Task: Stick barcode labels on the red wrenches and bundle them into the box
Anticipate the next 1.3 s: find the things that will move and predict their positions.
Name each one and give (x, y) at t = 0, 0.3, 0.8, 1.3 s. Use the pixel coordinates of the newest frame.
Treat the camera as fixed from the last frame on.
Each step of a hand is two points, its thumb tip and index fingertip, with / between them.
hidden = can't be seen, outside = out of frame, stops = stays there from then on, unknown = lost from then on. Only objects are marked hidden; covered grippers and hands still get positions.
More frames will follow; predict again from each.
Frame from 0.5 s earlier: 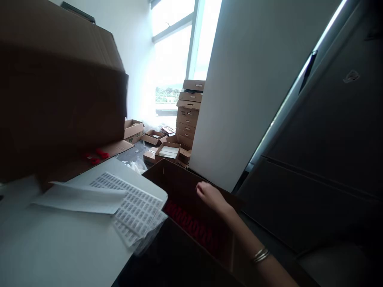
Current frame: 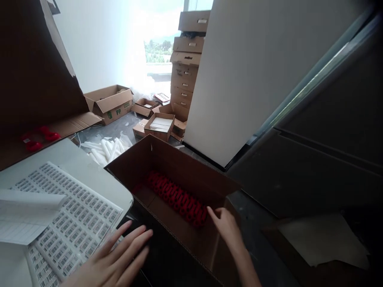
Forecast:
open cardboard box of red wrenches: (177, 201) (177, 201) (181, 211) (199, 222)
left hand: (142, 268)/(150, 247) (169, 239)/(177, 224) (180, 280)/(176, 280) (165, 262)/(183, 233)
right hand: (196, 222)/(199, 223) (209, 241)/(214, 245) (220, 265)/(224, 273) (220, 256)/(228, 273)

